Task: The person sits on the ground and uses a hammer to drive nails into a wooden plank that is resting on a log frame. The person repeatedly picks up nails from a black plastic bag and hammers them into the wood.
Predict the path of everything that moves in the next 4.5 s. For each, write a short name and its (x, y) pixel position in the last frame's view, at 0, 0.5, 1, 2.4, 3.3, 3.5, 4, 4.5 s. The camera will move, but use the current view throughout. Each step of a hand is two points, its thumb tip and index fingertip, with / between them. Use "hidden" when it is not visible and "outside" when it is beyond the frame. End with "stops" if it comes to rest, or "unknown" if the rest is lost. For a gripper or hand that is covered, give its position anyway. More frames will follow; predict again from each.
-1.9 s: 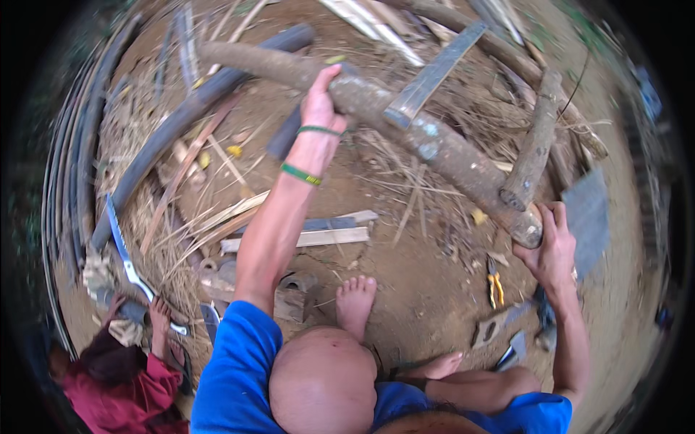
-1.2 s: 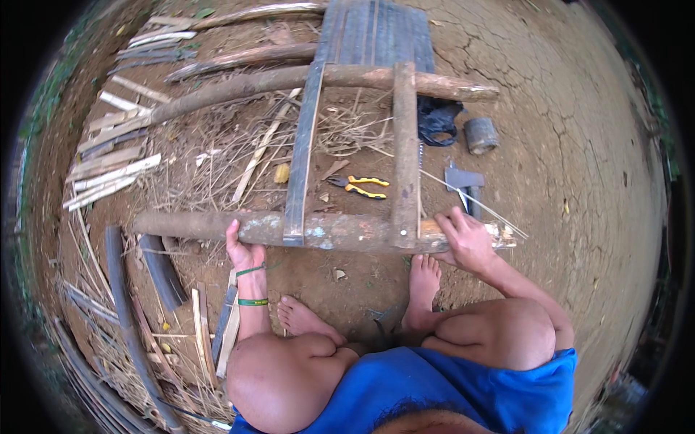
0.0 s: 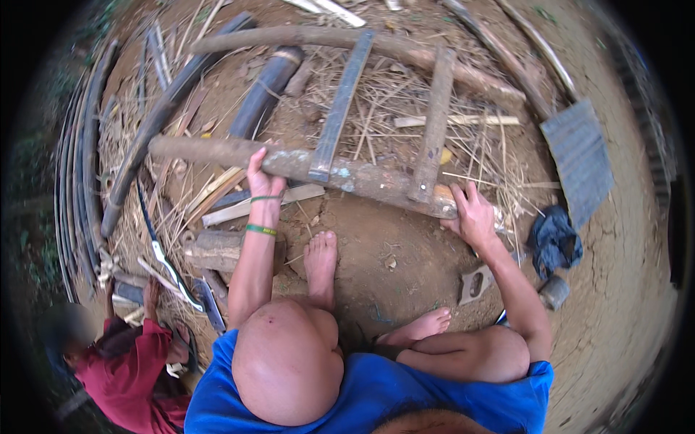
log frame with crosspieces: (358, 114) (364, 119) (378, 116) (355, 118) (337, 94) stops
short dark bamboo tube: (264, 94) (264, 94) (277, 76) (200, 88) stops
left hand: (262, 149)/(268, 141) (282, 142)/(284, 148) (281, 116)/(238, 100) (236, 187)/(201, 179) (370, 352)/(336, 332) (404, 378)/(386, 365) (361, 305)/(338, 295) (400, 297)/(385, 281)
right hand: (446, 224)/(452, 186) (431, 231)/(441, 198) (416, 230)/(431, 198) (449, 214)/(461, 178) (460, 190)/(467, 160) (462, 196)/(466, 165) (462, 191)/(470, 161) (457, 201)/(461, 171)

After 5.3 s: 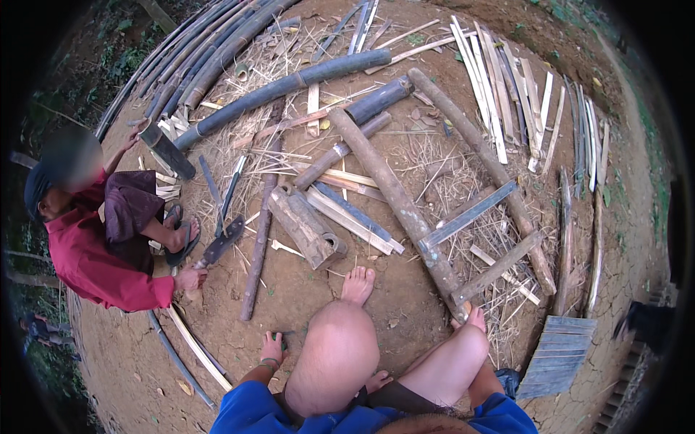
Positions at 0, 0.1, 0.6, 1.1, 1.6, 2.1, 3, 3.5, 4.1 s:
left hand: (286, 343)/(279, 336) (281, 342)/(273, 336) (290, 210)/(279, 185) (372, 413)/outside (419, 332)/(466, 345) (392, 319)/(434, 336) (379, 211)/(401, 193) (323, 217)/(314, 206) (308, 223)/(308, 217)
right hand: (452, 323)/(472, 308) (449, 323)/(468, 307) (449, 308)/(461, 302) (452, 301)/(463, 297) (454, 310)/(460, 304) (451, 317)/(463, 306) (447, 322)/(467, 305) (470, 311)/(484, 298) (427, 281)/(457, 268)

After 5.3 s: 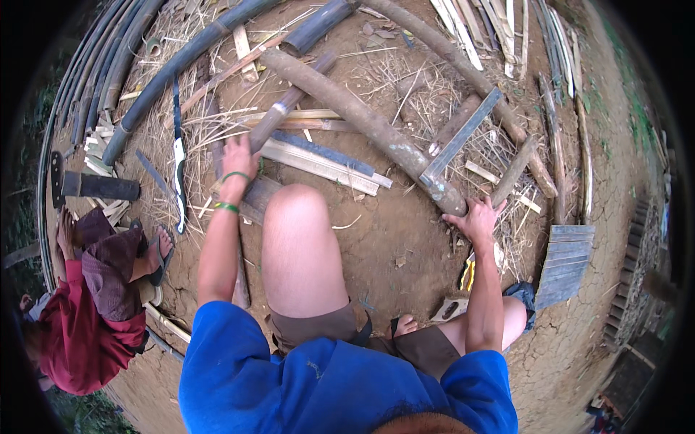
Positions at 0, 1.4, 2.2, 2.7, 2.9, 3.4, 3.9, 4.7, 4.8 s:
bamboo slat: (323, 153) (351, 129) (451, 124) stops
bamboo slat: (326, 163) (326, 163) (326, 163) (326, 163) (326, 163) (326, 163) (326, 163) (318, 161) (315, 149)
left hand: (257, 154)/(244, 133) (277, 171)/(267, 160) (440, 140)/(441, 136) (440, 140)/(443, 136) (440, 140)/(442, 138) (440, 143)/(441, 140) (410, 101)/(400, 96) (292, 189)/(290, 178) (297, 160)/(295, 159)
right hand: (444, 217)/(466, 201) (382, 197)/(374, 196) (443, 170)/(448, 170) (444, 166)/(452, 159) (442, 167)/(450, 160) (443, 167)/(451, 160) (454, 167)/(460, 159) (364, 201)/(369, 191) (353, 204)/(355, 202)

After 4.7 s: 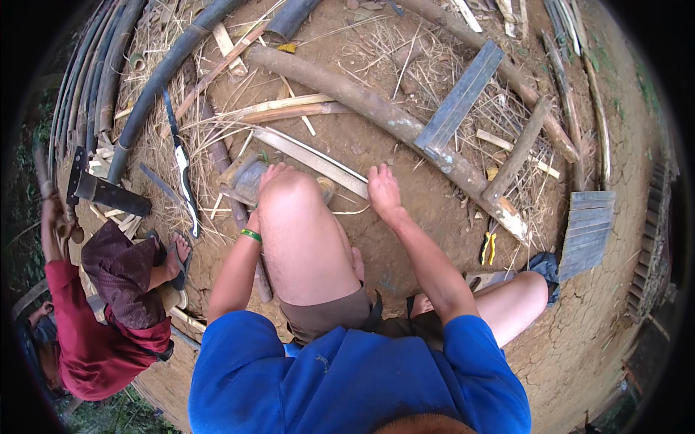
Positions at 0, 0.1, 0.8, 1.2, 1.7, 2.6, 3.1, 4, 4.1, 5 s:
bamboo slat: (315, 153) (308, 142) (431, 74) (439, 86) stops
bamboo slat: (309, 162) (309, 162) (309, 162) (309, 162) (309, 162) (309, 162) (309, 162) (366, 85) (403, 77) (429, 79)
left hand: (295, 184)/(291, 174) (293, 156)/(292, 154) (422, 86)/(421, 78) (427, 99)/(427, 90) (430, 97)/(430, 92) (430, 97)/(427, 92) (318, 148)/(309, 149) (357, 97)/(359, 84) (396, 79)/(397, 68) (420, 82)/(419, 73)
right hand: (369, 183)/(372, 173) (357, 190)/(360, 187) (450, 120)/(466, 117) (445, 126)/(454, 117) (447, 126)/(455, 117) (431, 134)/(459, 116) (392, 153)/(396, 146) (353, 133)/(348, 126) (402, 112)/(413, 104) (446, 132)/(457, 118)

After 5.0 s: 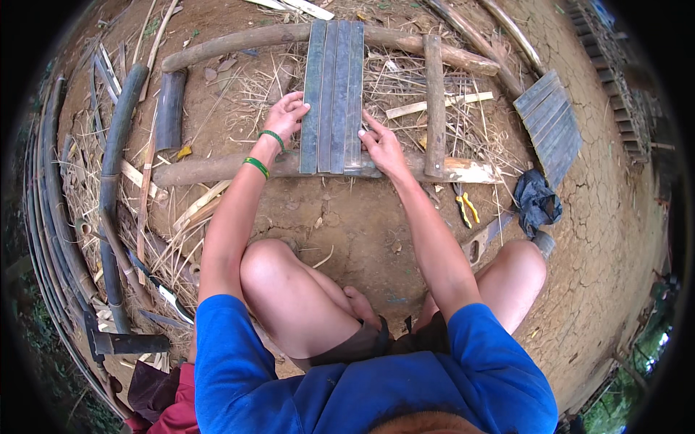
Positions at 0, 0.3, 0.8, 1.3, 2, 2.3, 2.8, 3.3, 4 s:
black plastic bag: (536, 201) (536, 201) (536, 201) (536, 201) (539, 202) (528, 196) (528, 196) (549, 195) (562, 196)
left hand: (309, 104)/(305, 94) (308, 103)/(314, 102) (310, 103)/(315, 101) (301, 104)/(297, 96) (281, 98)/(275, 76) (400, 139)/(409, 127) (432, 234)/(435, 228) (435, 228)/(436, 214) (547, 241)/(535, 158)
right hand: (361, 135)/(365, 113) (359, 135)/(363, 113) (359, 134)/(364, 112) (351, 134)/(356, 112) (524, 201)/(524, 196) (523, 197)/(525, 191) (527, 198)/(525, 182) (540, 199)/(562, 178) (521, 212)/(542, 137)

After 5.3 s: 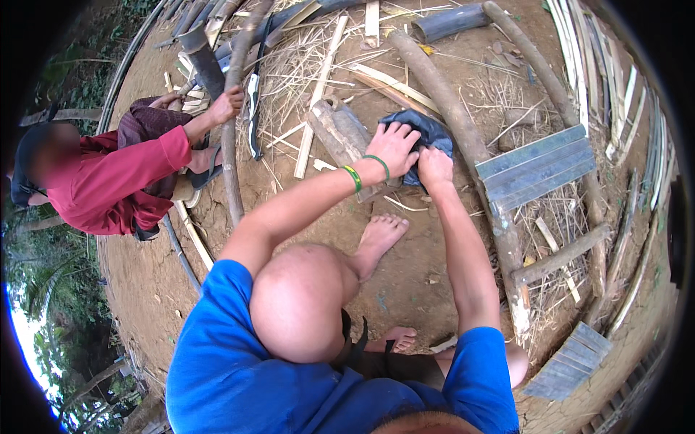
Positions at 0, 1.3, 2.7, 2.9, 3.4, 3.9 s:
small metal nail: hidden (462, 151) (417, 79) (338, 36) (428, 101) (504, 187)
left hand: (416, 158)/(419, 136) (457, 145)/(459, 144) (424, 78)/(423, 74) (345, 32)/(341, 32) (497, 155)/(500, 151) (500, 189)/(507, 186)
right hand: (423, 155)/(421, 152) (464, 158)/(466, 156) (363, 353)/(361, 347) (359, 340)/(357, 333) (373, 351)/(373, 340) (383, 382)/(383, 370)

